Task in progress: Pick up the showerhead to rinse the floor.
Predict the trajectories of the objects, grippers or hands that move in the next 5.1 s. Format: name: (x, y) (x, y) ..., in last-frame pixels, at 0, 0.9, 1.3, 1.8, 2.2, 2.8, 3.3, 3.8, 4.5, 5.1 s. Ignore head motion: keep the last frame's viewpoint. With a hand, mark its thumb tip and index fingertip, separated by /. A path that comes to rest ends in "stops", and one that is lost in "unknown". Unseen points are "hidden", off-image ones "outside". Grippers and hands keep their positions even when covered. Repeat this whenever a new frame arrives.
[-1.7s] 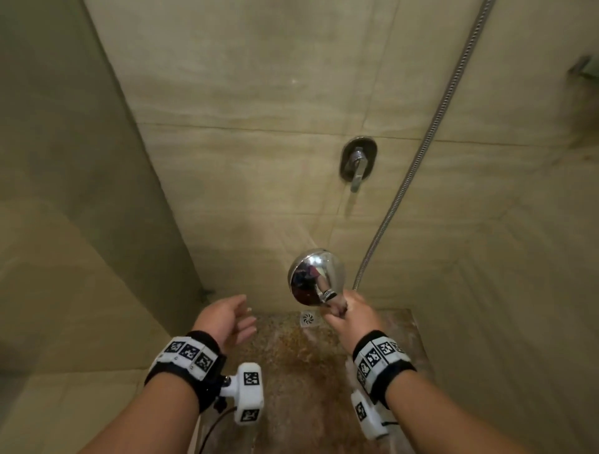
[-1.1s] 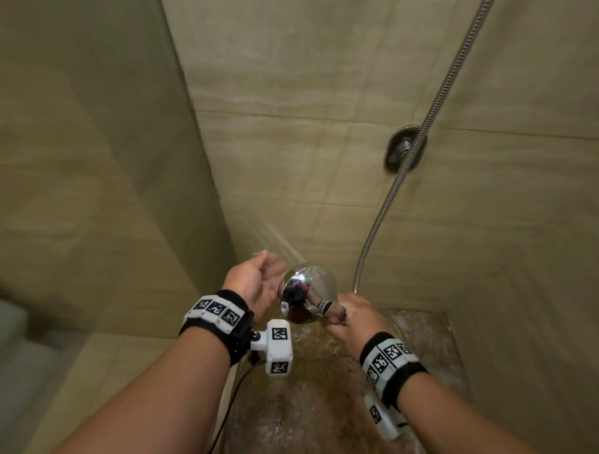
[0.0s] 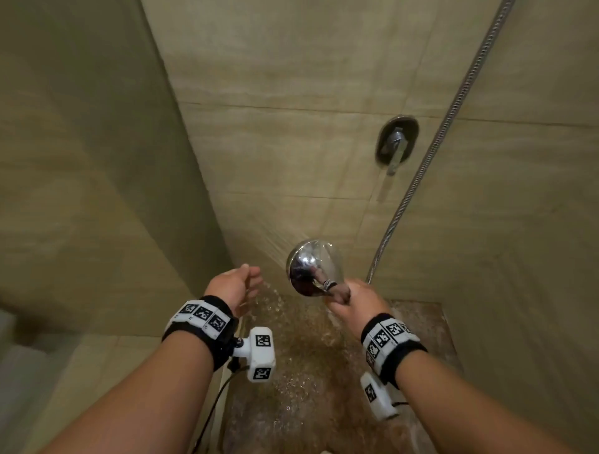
chrome handheld showerhead: (317, 271) (308, 267) (298, 266) (277, 284) (258, 310) (249, 334) (238, 369) (237, 402) (210, 401) (201, 408)
left hand: (244, 266)/(262, 273) (185, 287)/(202, 299) (192, 319)/(177, 317) (169, 331)/(161, 332) (178, 356)/(171, 362) (178, 376)/(175, 380) (151, 384)/(162, 410) (156, 411)/(175, 392) (161, 418)/(176, 402) (157, 428)/(172, 407)
right hand: (327, 301)/(338, 303) (313, 297)/(327, 302) (303, 295)/(316, 301) (282, 315)/(294, 321) (269, 350)/(280, 353) (260, 379)/(272, 386) (246, 421)/(265, 429) outside (230, 450)/outside outside

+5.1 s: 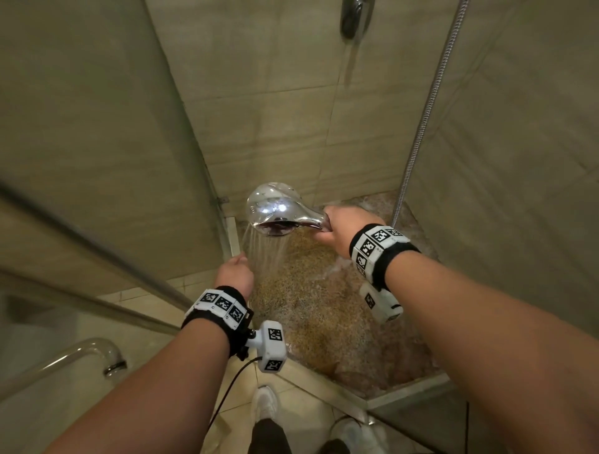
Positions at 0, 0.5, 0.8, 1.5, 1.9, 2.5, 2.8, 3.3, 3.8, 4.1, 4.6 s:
chrome handheld showerhead: (285, 212) (284, 217) (285, 219) (284, 223) (283, 228) (287, 236) (289, 237) (297, 240) (319, 243) (330, 248) (349, 256)
left hand: (242, 260)/(244, 251) (240, 263)/(243, 257) (241, 269)/(243, 261) (241, 267)/(243, 262) (239, 271)/(242, 263) (242, 270)/(245, 263) (246, 268)/(248, 262) (252, 272)/(254, 265) (266, 269)/(268, 261) (272, 263)/(273, 257) (284, 258)/(284, 254)
right hand: (312, 235)/(328, 233) (310, 239)/(328, 236) (313, 241)/(331, 237) (309, 244)/(327, 239) (308, 247)/(327, 243) (313, 252)/(334, 248) (316, 254)/(338, 249) (325, 255)/(345, 250) (346, 260)/(366, 253) (356, 264)/(379, 261) (377, 271)/(400, 265)

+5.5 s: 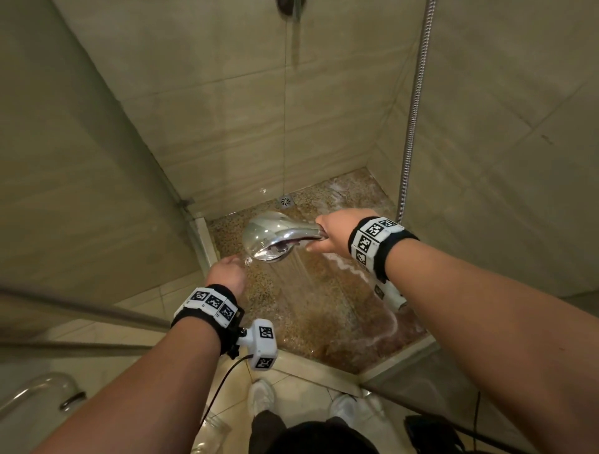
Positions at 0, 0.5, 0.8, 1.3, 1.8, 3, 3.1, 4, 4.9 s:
chrome handheld showerhead: (280, 235) (255, 216) (258, 211) (277, 232) (313, 239) (346, 243) (348, 242) (358, 243) (365, 248)
left hand: (235, 265)/(237, 257) (217, 270)/(221, 264) (217, 267)/(222, 263) (233, 225)/(244, 236) (309, 215)/(285, 212) (348, 264)/(336, 222) (349, 264)/(334, 225) (363, 270)/(338, 257) (363, 280)/(340, 258)
right hand: (307, 244)/(326, 234) (283, 231)/(304, 223) (283, 228)/(303, 221) (305, 243)/(323, 234) (332, 250)/(349, 236) (358, 256)/(378, 242) (363, 254)/(375, 240) (416, 256)/(416, 245) (464, 252)/(457, 258)

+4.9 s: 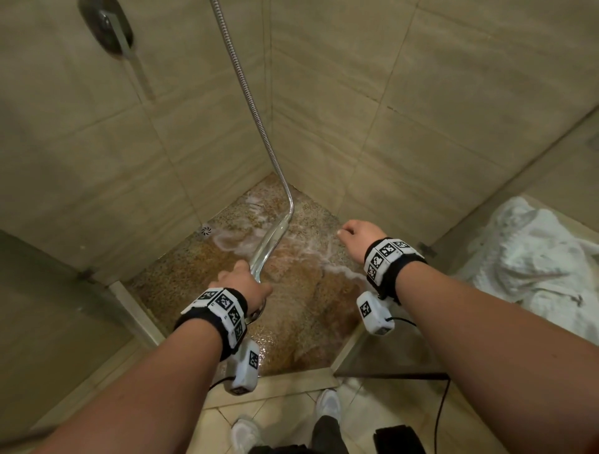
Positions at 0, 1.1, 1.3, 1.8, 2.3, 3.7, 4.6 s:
chrome handheld showerhead: (262, 256) (260, 249) (260, 250) (257, 251) (258, 250) (311, 243) (305, 245)
left hand: (269, 286)/(244, 274) (269, 273)/(248, 263) (270, 274)/(248, 263) (268, 275)/(244, 264) (268, 275)/(244, 263) (321, 268)/(310, 267) (314, 278)/(297, 262)
right hand: (340, 227)/(340, 234) (348, 225)/(346, 233) (347, 225)/(346, 234) (347, 227)/(346, 237) (347, 225)/(346, 235) (308, 250)/(316, 248) (302, 249)/(308, 248)

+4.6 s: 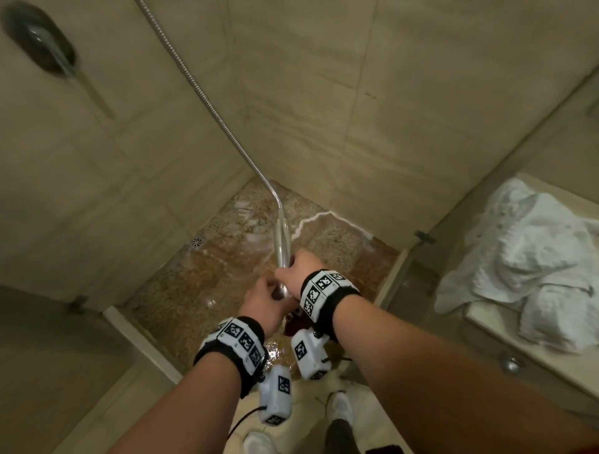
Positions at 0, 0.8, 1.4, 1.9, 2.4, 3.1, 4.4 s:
chrome handheld showerhead: (284, 265) (300, 286) (239, 325) (190, 340) (192, 339) (273, 320) (347, 266)
left hand: (297, 301)/(278, 284) (233, 302)/(231, 311) (177, 345)/(180, 348) (140, 372)/(146, 374) (139, 371)/(147, 375) (173, 356)/(178, 361) (210, 317)/(210, 328)
right hand: (279, 272)/(287, 268) (293, 259)/(301, 268) (226, 299)/(236, 304) (176, 311)/(190, 315) (181, 313)/(195, 316) (258, 292)/(271, 295) (318, 249)/(342, 251)

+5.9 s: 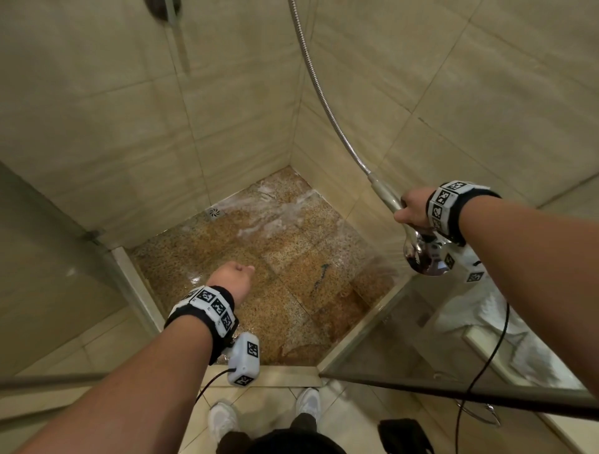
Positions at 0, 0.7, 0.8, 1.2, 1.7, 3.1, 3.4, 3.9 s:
chrome handheld showerhead: (414, 236) (410, 236) (407, 234) (390, 220) (364, 198) (400, 239) (377, 250) (357, 255)
left hand: (251, 265)/(246, 276) (249, 261)/(245, 271) (248, 260)/(243, 271) (235, 258)/(231, 269) (223, 255)/(218, 267) (231, 271)/(225, 282) (229, 272)/(223, 283) (226, 277)/(222, 287)
right hand: (394, 214)/(413, 218) (391, 215)/(408, 216) (387, 215)/(404, 214) (370, 201)/(385, 198) (349, 182)/(361, 178) (389, 227)/(397, 222) (360, 238)/(369, 236) (341, 245)/(353, 238)

